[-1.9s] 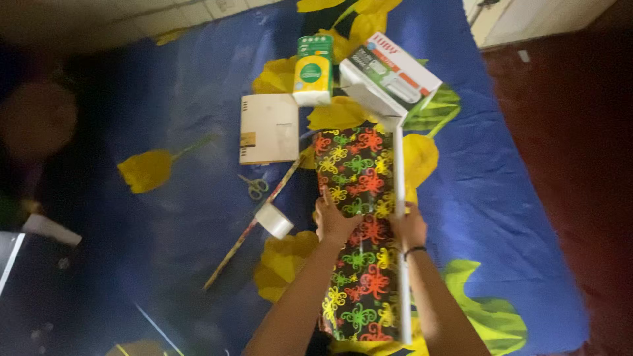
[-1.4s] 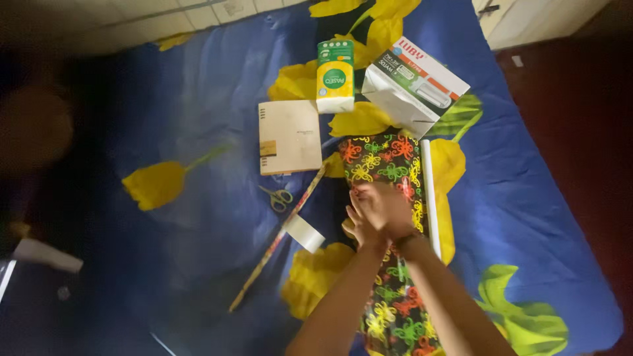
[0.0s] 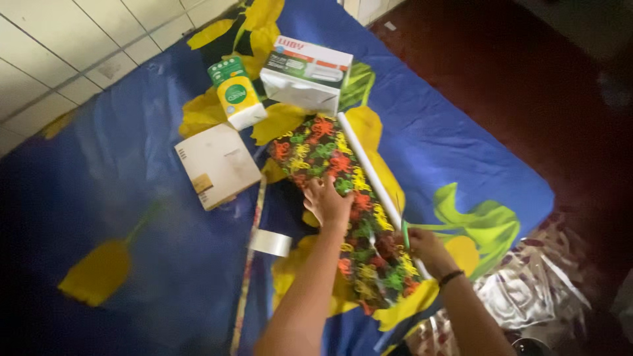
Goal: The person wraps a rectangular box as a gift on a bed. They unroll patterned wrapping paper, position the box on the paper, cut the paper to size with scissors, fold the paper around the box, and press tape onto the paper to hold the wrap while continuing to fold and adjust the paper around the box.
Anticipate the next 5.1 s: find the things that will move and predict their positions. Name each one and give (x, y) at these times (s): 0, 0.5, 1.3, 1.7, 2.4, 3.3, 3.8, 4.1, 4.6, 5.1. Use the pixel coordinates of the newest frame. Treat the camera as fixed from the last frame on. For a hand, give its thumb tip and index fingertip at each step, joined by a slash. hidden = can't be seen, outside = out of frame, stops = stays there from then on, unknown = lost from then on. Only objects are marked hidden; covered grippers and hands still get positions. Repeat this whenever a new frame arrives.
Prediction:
black floral wrapping paper sheet: (346, 213) (350, 209) (354, 204) (359, 209) (297, 251) (363, 203) (360, 204) (363, 193) (375, 179) (391, 173)
green-handled scissors: (405, 233) (415, 266) (414, 309) (423, 309) (338, 225) (402, 182) (403, 186) (423, 166) (411, 174) (426, 179)
small rectangular Luby box: hidden hidden hidden hidden (325, 215) (405, 169) (414, 175) (414, 175) (414, 175) hidden
left hand: (351, 194)/(331, 181) (349, 212)/(353, 202) (391, 284)/(389, 258) (393, 281)/(386, 255) (240, 327)/(205, 343) (319, 238)/(308, 232) (307, 239)/(305, 229) (332, 203)/(333, 195) (357, 187)/(366, 190) (398, 183)/(399, 181)
right hand: (400, 239)/(400, 242) (412, 263)/(409, 268) (417, 309)/(404, 315) (415, 316)/(410, 300) (330, 236)/(349, 214) (397, 195)/(419, 175) (396, 195)/(408, 183) (417, 178)/(432, 168) (406, 188)/(420, 177) (417, 181)/(422, 178)

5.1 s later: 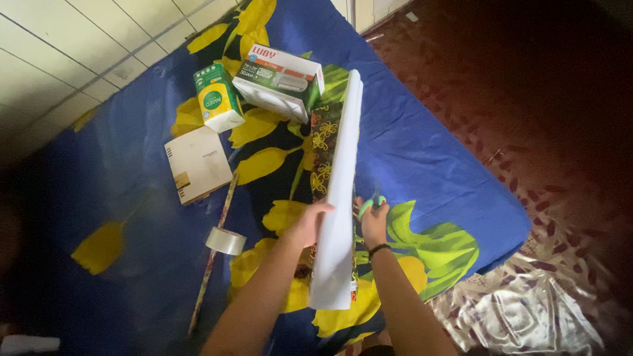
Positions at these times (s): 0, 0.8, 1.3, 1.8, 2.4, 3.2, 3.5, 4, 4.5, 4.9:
black floral wrapping paper sheet: (334, 193) (355, 207) (353, 204) (340, 206) (327, 212) (328, 225) (324, 219) (328, 227) (327, 257) (325, 257)
green-handled scissors: (374, 201) (390, 187) (392, 186) (364, 189) (322, 200) (324, 205) (326, 202) (331, 201) (341, 246) (332, 272)
left hand: (329, 206)/(340, 202) (349, 201)/(339, 195) (354, 190)/(338, 194) (346, 179)/(327, 171) (316, 246)/(322, 249) (234, 197)/(237, 196) (243, 198)/(248, 193) (301, 208)/(297, 209) (293, 260)/(297, 234) (298, 253)/(304, 222)
right hand: (363, 202)/(374, 198) (386, 200)/(404, 188) (389, 200)/(406, 188) (364, 204)/(379, 189) (330, 209)/(332, 185) (328, 213)/(332, 196) (329, 212)/(333, 195) (334, 212)/(341, 195) (347, 258)/(353, 230) (350, 276)/(334, 252)

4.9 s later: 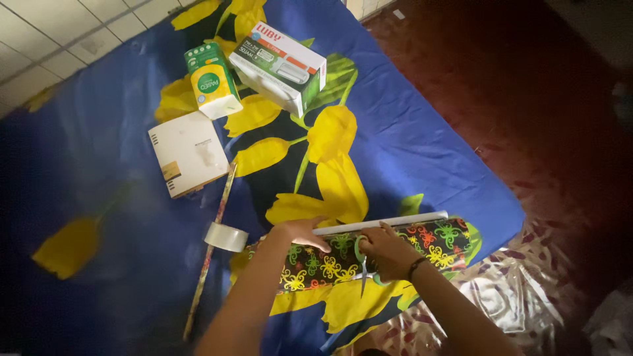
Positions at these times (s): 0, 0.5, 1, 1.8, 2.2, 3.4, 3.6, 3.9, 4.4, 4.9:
black floral wrapping paper sheet: (354, 254) (331, 220) (324, 244) (339, 245) (334, 255) (345, 236) (338, 231) (321, 222) (295, 213) (299, 221)
green-handled scissors: (364, 269) (346, 248) (364, 269) (359, 240) (318, 226) (368, 172) (359, 177) (325, 173) (338, 181) (337, 192)
left hand: (327, 251)/(325, 218) (304, 212)/(302, 200) (337, 298)/(329, 283) (323, 253)/(331, 232) (337, 261)/(334, 237) (314, 193)/(327, 190) (313, 203)/(287, 191) (304, 183)/(279, 185) (279, 211)/(272, 196) (281, 209)/(288, 212)
right hand: (382, 272)/(365, 249) (348, 253)/(354, 242) (370, 264)/(368, 260) (363, 241)/(360, 225) (325, 216)/(316, 208) (352, 182)/(358, 167) (345, 190)/(352, 180) (322, 186)/(336, 166) (322, 191)/(336, 179) (332, 198)/(343, 193)

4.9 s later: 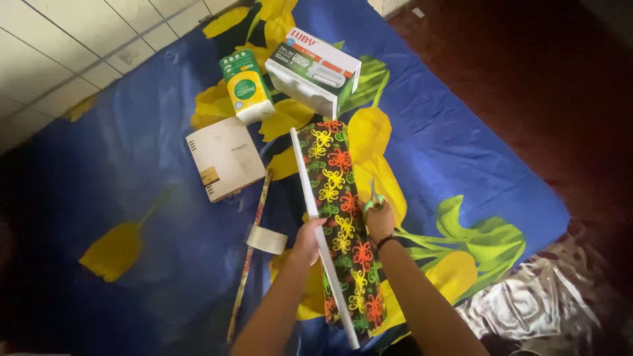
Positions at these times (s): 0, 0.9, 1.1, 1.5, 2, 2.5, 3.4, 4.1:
black floral wrapping paper sheet: (338, 229) (347, 234) (352, 231) (355, 232) (354, 231) (346, 225) (334, 213) (336, 224)
green-handled scissors: (374, 200) (368, 198) (378, 194) (375, 188) (368, 177) (349, 153) (326, 122) (354, 167)
left hand: (322, 218)/(327, 221) (306, 220)/(332, 220) (324, 221)/(333, 233) (337, 235)/(337, 246) (333, 235)/(333, 243) (328, 234)/(330, 244) (323, 232)/(324, 244) (322, 238)/(321, 244)
right hand: (370, 206)/(379, 201) (359, 205)/(369, 200) (367, 202)/(375, 198) (374, 198)/(384, 188) (368, 186)/(377, 175) (344, 165)/(357, 160) (322, 131)/(329, 123) (347, 178)/(355, 169)

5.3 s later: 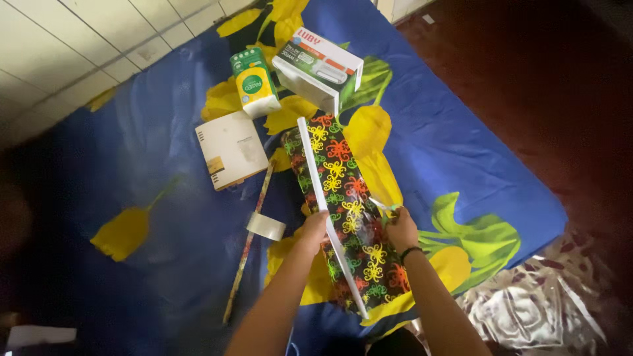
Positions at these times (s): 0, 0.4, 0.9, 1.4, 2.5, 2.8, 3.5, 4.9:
black floral wrapping paper sheet: (344, 213) (376, 212) (390, 214) (380, 209) (359, 160) (374, 174) (376, 169) (376, 169)
green-handled scissors: (386, 209) (482, 233) (476, 240) (453, 260) (408, 259) (414, 278) (410, 266) (416, 267)
left hand: (326, 212)/(331, 218) (407, 207)/(410, 193) (383, 249)/(380, 233) (404, 287)/(407, 295) (374, 220)/(372, 222) (388, 245)/(390, 250) (394, 246)/(395, 247) (400, 245)/(402, 248)
right hand: (383, 221)/(397, 213) (473, 223)/(447, 225) (482, 247)/(503, 239) (446, 274)/(456, 263) (405, 263)/(399, 254) (413, 277)/(404, 280) (411, 267)/(403, 269) (413, 261)/(407, 275)

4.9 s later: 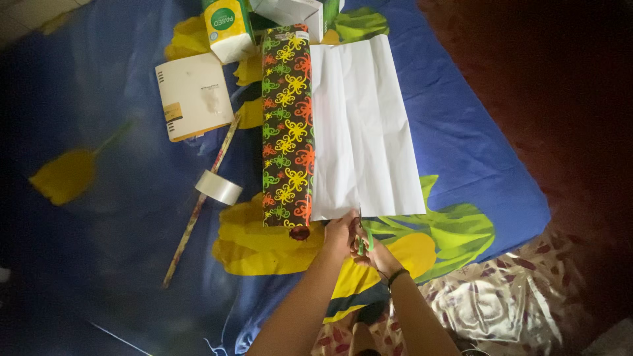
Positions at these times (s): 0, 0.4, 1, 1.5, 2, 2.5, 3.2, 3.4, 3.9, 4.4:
black floral wrapping paper sheet: (338, 129) (337, 128) (338, 132) (340, 133) (340, 136) (339, 139) (340, 140) stops
green-handled scissors: (363, 235) (361, 232) (361, 229) (359, 229) (359, 227) (357, 226) (357, 225) (356, 225) (358, 232) (388, 246)
left hand: (353, 213)/(355, 217) (352, 212)/(352, 214) (352, 215)/(352, 218) (338, 208)/(338, 208) (341, 214)/(338, 214) (341, 217)/(334, 218) (340, 220)/(338, 225) (339, 220)/(340, 223) (339, 221)/(336, 222) (332, 216)/(342, 221)
right hand: (360, 229)/(353, 243) (358, 229)/(357, 248) (360, 227)/(357, 244) (356, 226)/(355, 246) (355, 223)/(351, 244) (353, 222)/(351, 241) (352, 218)/(350, 238) (353, 219)/(351, 240) (357, 238)/(348, 239) (382, 260)/(380, 252)

